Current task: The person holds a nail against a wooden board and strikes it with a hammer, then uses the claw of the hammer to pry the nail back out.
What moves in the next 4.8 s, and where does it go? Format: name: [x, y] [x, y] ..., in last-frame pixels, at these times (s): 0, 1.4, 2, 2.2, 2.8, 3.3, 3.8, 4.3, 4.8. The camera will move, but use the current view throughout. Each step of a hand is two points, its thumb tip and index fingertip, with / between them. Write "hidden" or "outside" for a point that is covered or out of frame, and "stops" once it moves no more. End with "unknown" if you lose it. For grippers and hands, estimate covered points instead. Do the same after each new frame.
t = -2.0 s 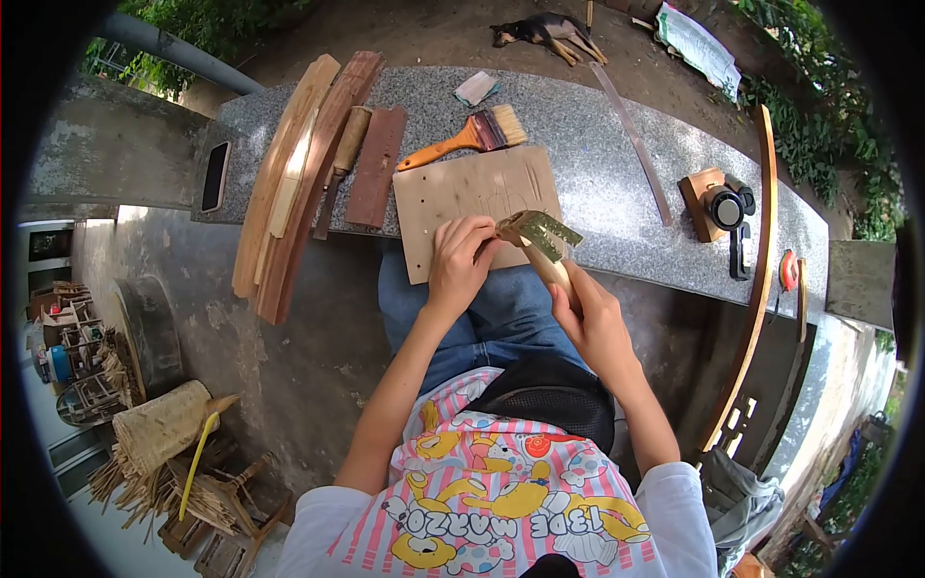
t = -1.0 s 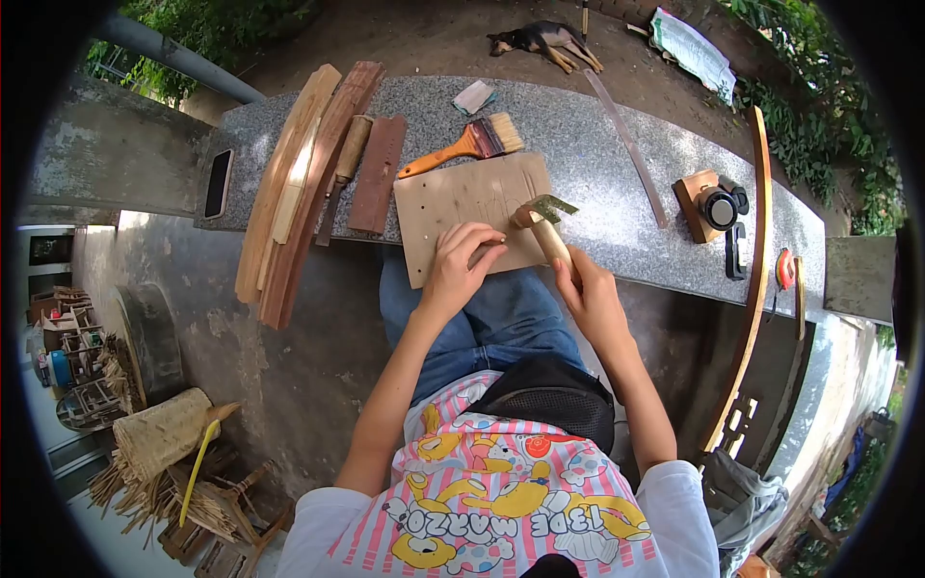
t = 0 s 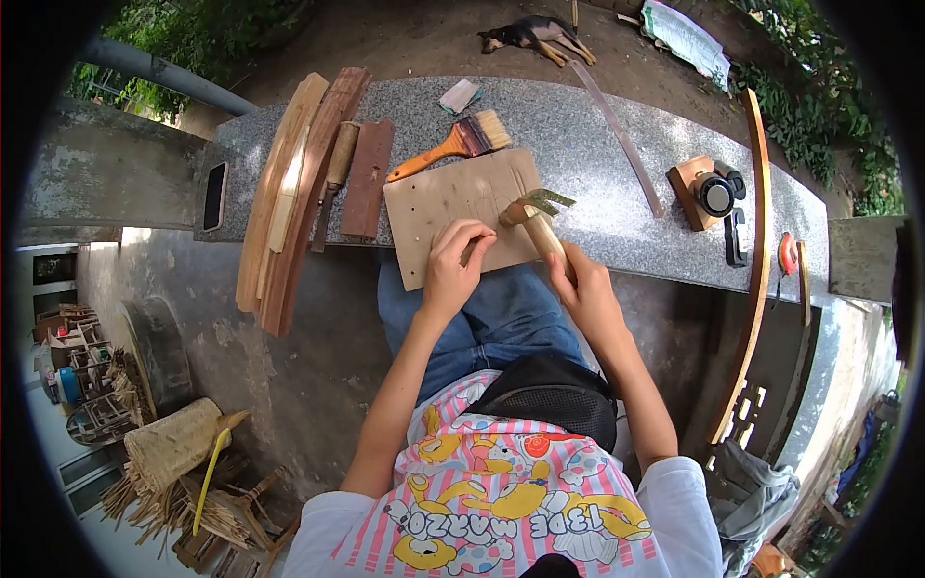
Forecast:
claw hammer with wooden handle: [541, 231] [543, 239] [537, 252] [537, 253] [543, 227] stops
small metal nail: [494, 236] [501, 236] [501, 236] [501, 236] [500, 236] [474, 219] [495, 233] stops
left hand: [487, 239]/[483, 234] [496, 242]/[490, 235] [496, 242]/[489, 234] [496, 244]/[489, 235] [498, 244]/[493, 241] [469, 226]/[465, 222] [492, 240]/[488, 236] [493, 240]/[489, 235] unknown
right hand: [549, 259]/[557, 258] [550, 270]/[557, 261] [544, 285]/[552, 262] [545, 285]/[553, 264] [551, 256]/[562, 255] stops

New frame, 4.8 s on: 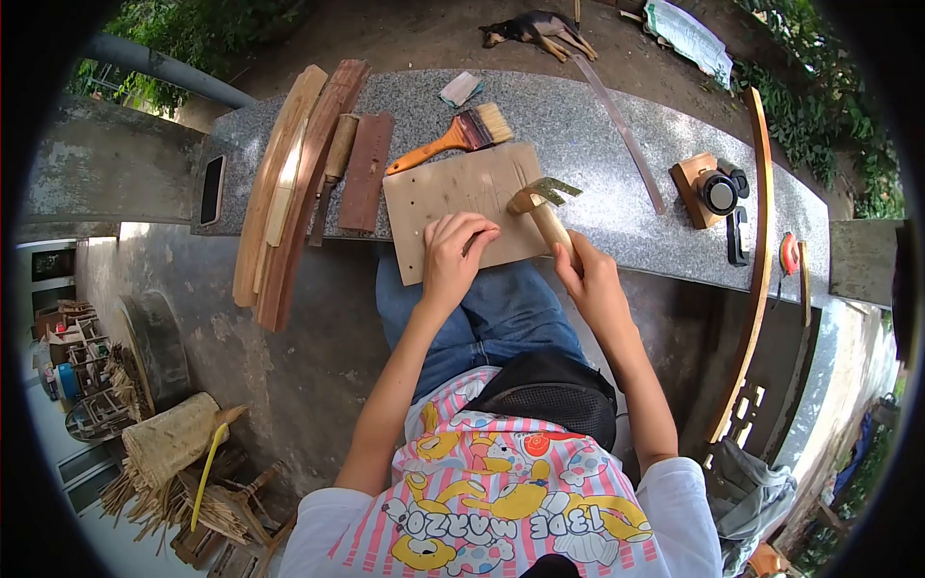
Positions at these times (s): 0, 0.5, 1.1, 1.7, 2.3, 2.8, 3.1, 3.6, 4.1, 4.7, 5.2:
claw hammer with wooden handle: [548, 221] [547, 221] [547, 232] [540, 250] [547, 226] [551, 223] [550, 222] [551, 222] [551, 222] [550, 224] [534, 245]
small metal nail: [499, 229] [500, 229] [503, 231] [502, 232] [501, 233] [498, 230] [473, 212] [495, 228] [496, 228] [497, 231] hidden
right hand: [555, 251]/[563, 248] [554, 251]/[563, 247] [553, 265]/[562, 254] [546, 284]/[554, 261] [555, 254]/[564, 246] [558, 253]/[566, 249] [557, 251]/[566, 249] [556, 251]/[565, 249] [557, 251]/[565, 251] [558, 252]/[563, 251] [542, 280]/[551, 259]

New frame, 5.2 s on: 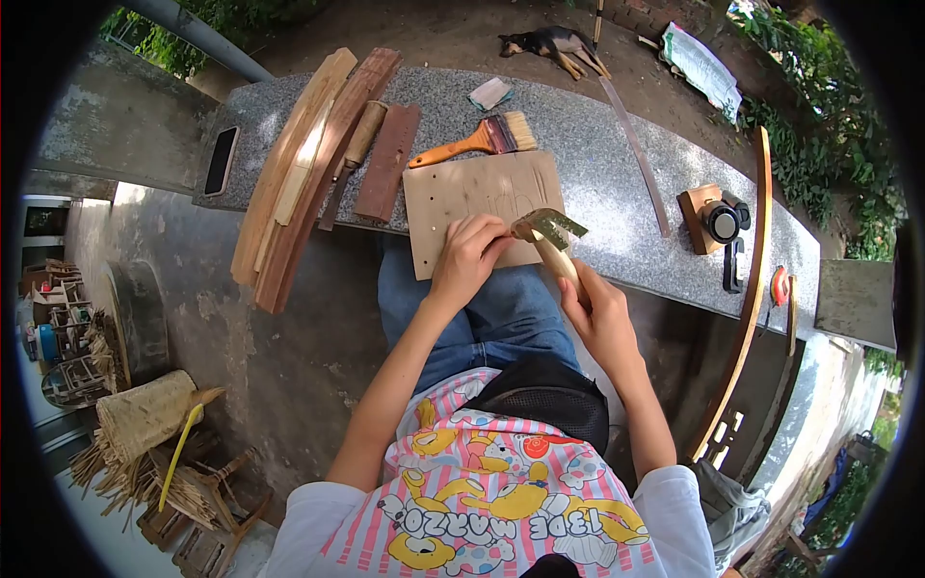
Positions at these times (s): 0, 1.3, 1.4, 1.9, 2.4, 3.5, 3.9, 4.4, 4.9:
claw hammer with wooden handle: [554, 253] [566, 230] [566, 230] [567, 229] [568, 230] [560, 251] [551, 257] [565, 234] [568, 233]
small metal nail: hidden [514, 235] [513, 230] [516, 233] [516, 234] [515, 237] [516, 238] [516, 239] [499, 217]
left hand: [509, 243]/[502, 233] [508, 238]/[505, 233] [510, 237]/[504, 233] [508, 237]/[504, 232] [509, 237]/[505, 233] [509, 245]/[505, 236] [510, 245]/[506, 236] [511, 246]/[509, 238] [502, 225]/[497, 221]
right hand: [557, 286]/[567, 268] [572, 256]/[574, 259] [572, 256]/[575, 258] [572, 255]/[574, 258] [573, 255]/[575, 255] [562, 285]/[572, 266] [559, 288]/[568, 269] [569, 261]/[576, 254] [571, 259]/[576, 255]

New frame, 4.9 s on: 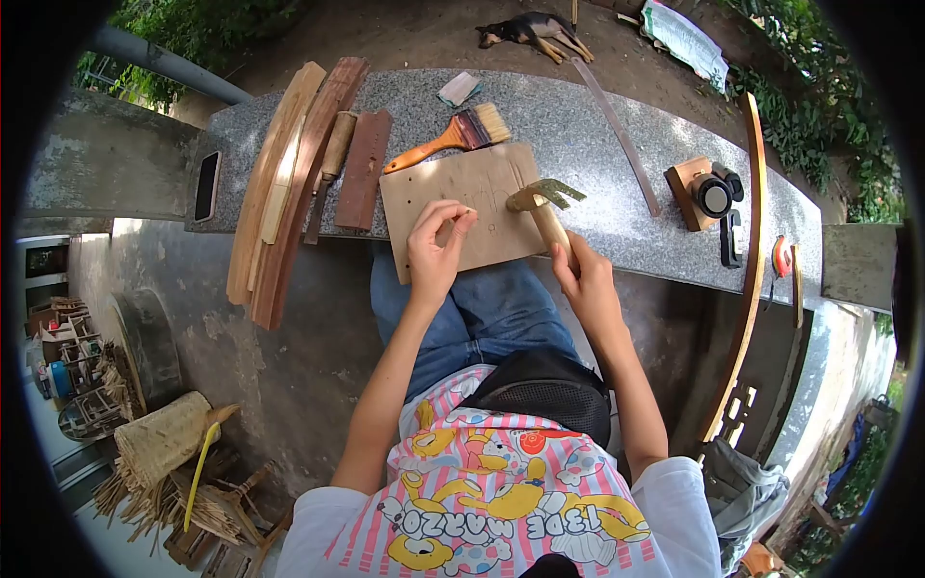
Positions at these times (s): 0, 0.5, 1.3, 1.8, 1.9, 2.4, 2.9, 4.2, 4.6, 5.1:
claw hammer with wooden handle: [548, 223] [547, 222] [546, 223] [546, 224] [546, 224] [549, 240] [533, 252] [544, 217] [572, 205] [554, 222]
small metal nail: [476, 214] [498, 228] [497, 229] [497, 230] [497, 230] [497, 232] hidden [463, 220] [470, 222] [479, 224]
left hand: [479, 222]/[474, 218] [491, 234]/[486, 228] stops
right hand: [553, 249]/[559, 245] [552, 249]/[559, 245] [553, 250]/[557, 244] [552, 250]/[558, 247] [552, 250]/[558, 246] [554, 271]/[557, 257] [544, 285]/[550, 261] [554, 245]/[558, 248] [578, 230]/[574, 231] [564, 244]/[558, 245]

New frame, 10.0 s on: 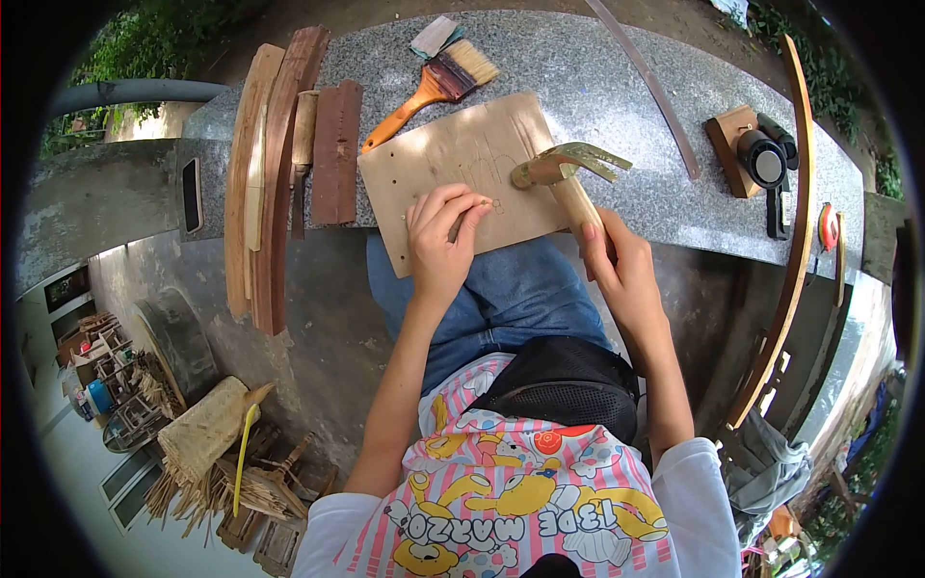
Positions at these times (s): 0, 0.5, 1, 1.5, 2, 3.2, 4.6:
claw hammer with wooden handle: [574, 199] [574, 200] [560, 224] [539, 231] [543, 233] [563, 203] [564, 204]

